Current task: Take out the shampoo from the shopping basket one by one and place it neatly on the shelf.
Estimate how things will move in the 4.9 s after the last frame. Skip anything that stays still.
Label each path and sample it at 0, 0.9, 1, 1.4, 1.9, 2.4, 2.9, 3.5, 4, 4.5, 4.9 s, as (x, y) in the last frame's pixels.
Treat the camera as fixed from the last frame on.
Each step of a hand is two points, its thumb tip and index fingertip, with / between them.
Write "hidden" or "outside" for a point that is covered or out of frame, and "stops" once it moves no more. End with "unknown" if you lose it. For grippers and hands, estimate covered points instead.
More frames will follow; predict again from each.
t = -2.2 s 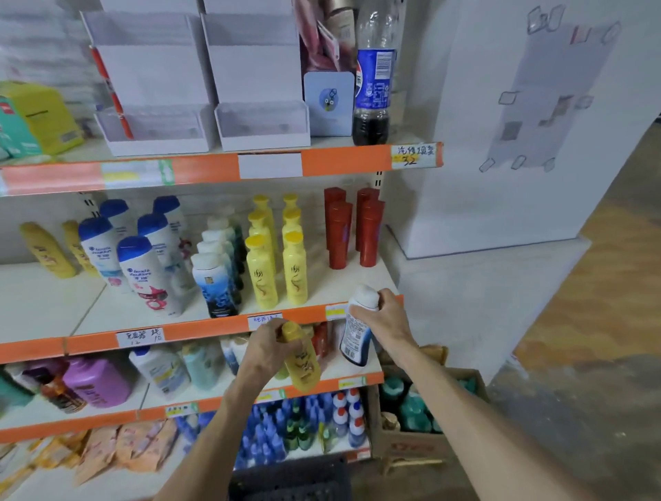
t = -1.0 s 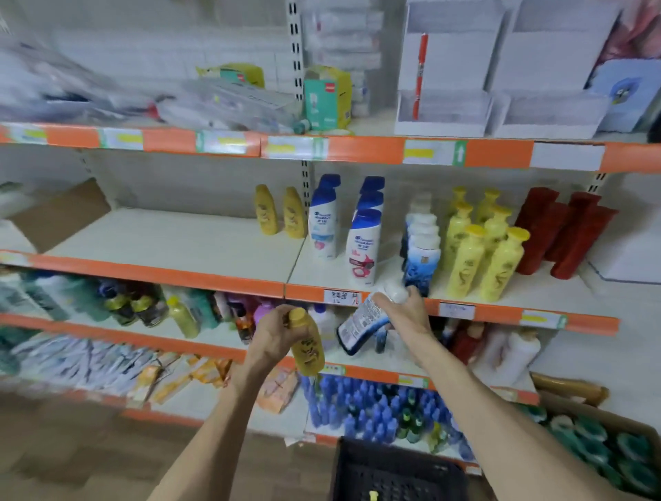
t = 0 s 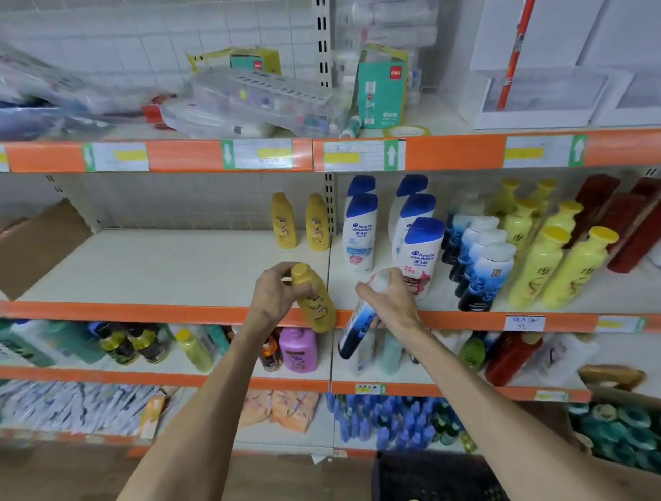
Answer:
golden yellow shampoo bottle: (314, 299) (303, 248) (305, 248) (313, 243) stops
blue and white shampoo bottle: (362, 316) (344, 296) (344, 306) (364, 315) (365, 318) (349, 314) (324, 326) (286, 275) (264, 269) (261, 250) (246, 228)
left hand: (317, 288)/(306, 271) (306, 241)/(304, 227) (307, 240)/(305, 227) (316, 235)/(313, 217) (316, 239)/(301, 218) (275, 282)/(271, 273) (240, 351)/(243, 347) (219, 303)/(214, 270) (202, 302)/(202, 275) (192, 295)/(196, 275) (204, 282)/(207, 263)
right hand: (358, 286)/(374, 280) (336, 259)/(357, 257) (334, 270)/(355, 270) (356, 280)/(377, 284) (355, 287)/(380, 287) (338, 301)/(363, 284) (303, 311)/(330, 294) (252, 254)/(295, 247) (231, 255)/(269, 246) (236, 245)/(260, 232) (223, 217)/(250, 206)

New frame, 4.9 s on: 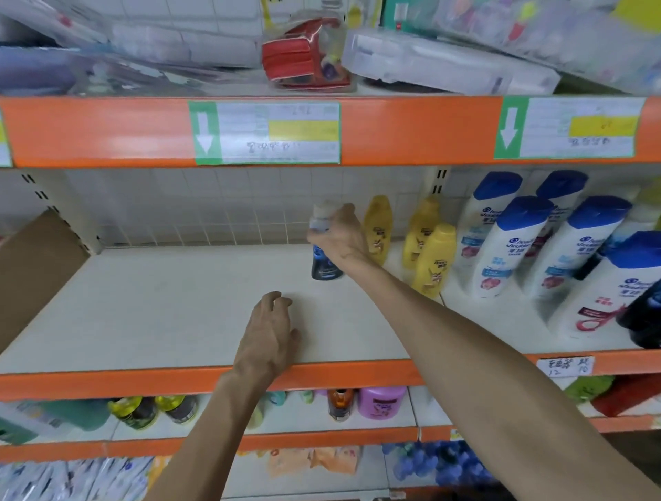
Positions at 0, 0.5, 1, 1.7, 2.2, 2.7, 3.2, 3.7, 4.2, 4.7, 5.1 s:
blue and white shampoo bottle: (325, 243) (322, 236) (322, 231) (320, 232) (314, 233) stops
left hand: (291, 328)/(286, 298) (292, 316)/(285, 288) (293, 316)/(287, 290) (300, 319)/(293, 290) (385, 348)/(384, 309) outside outside outside outside outside outside
right hand: (307, 232)/(338, 214) (305, 222)/(333, 208) (315, 229)/(327, 208) (320, 233)/(338, 215) (464, 340)/(456, 330) outside outside outside outside outside outside

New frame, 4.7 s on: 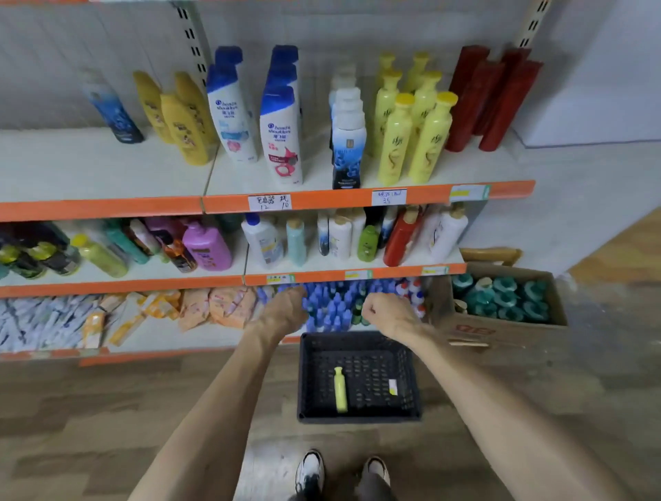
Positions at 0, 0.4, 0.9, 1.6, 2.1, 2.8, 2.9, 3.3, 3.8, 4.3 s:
tall light yellow shampoo bottle: (340, 389) (340, 389) (340, 389) (342, 397) (354, 374) (329, 309) (316, 313) (317, 313) (467, 237) (496, 195)
left hand: (302, 310)/(302, 297) (352, 371)/(352, 357) (348, 403)/(344, 403) (350, 385)/(341, 380) (360, 369)/(355, 361) (333, 295)/(305, 282) (320, 300)/(294, 281) (336, 303)/(321, 272) (479, 223)/(473, 201) (524, 175)/(521, 174)
right hand: (372, 309)/(373, 322) (406, 363)/(406, 369) (377, 396)/(378, 399) (370, 382)/(370, 377) (381, 372)/(383, 360) (396, 291)/(394, 272) (392, 299)/(392, 263) (411, 309)/(409, 298) (503, 268)/(505, 250) (503, 241)/(502, 228)

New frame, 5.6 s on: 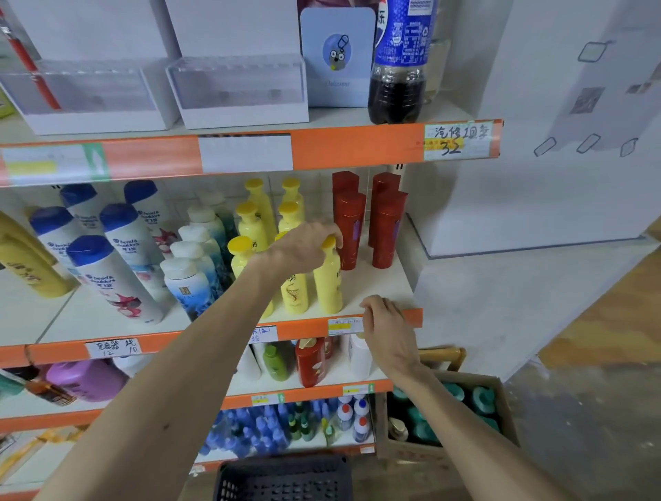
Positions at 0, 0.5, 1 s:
left hand: (317, 253)/(341, 245) (328, 246)/(343, 228) (335, 249)/(342, 229)
right hand: (369, 308)/(365, 305) (372, 279)/(377, 251) (378, 297)/(387, 272)

